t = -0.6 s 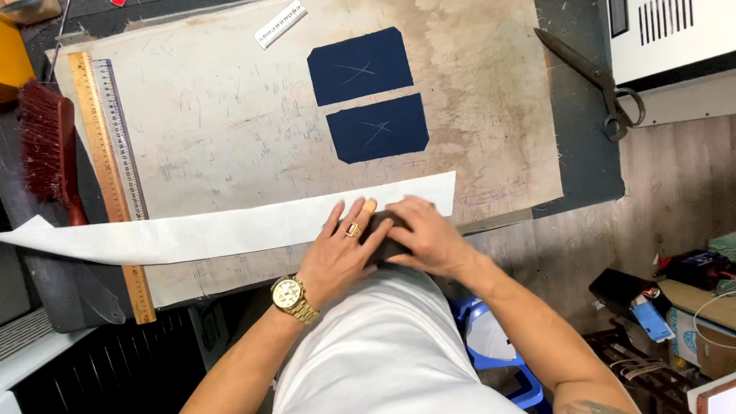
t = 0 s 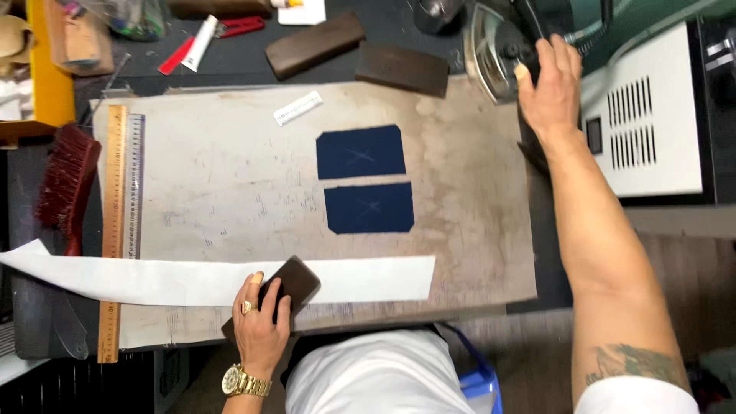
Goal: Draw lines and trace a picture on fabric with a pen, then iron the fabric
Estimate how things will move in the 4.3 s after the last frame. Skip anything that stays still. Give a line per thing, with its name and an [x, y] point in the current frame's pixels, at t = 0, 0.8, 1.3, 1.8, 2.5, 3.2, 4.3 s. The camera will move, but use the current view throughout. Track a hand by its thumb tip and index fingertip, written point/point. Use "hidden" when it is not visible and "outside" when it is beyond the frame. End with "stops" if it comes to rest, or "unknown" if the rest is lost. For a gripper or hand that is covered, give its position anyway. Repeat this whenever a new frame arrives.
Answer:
steam iron with black handle: [508, 48] [517, 51] [391, 159] [345, 155] [323, 160] [342, 150] [327, 156]
dark brown wooden block: [276, 297] [284, 287] [266, 303] [264, 298] [267, 300] [266, 302] [256, 302]
left hand: [287, 292]/[279, 276] [250, 194]/[245, 179] [268, 281]/[264, 269] [271, 278]/[267, 271] [273, 278]/[270, 272] [273, 278]/[269, 272] [96, 241]/[81, 239]
right hand: [520, 71]/[536, 48] [517, 16]/[536, 5] [379, 144]/[401, 138] [327, 152]/[360, 138] [302, 167]/[327, 147] [323, 148]/[349, 136] [309, 156]/[340, 141]

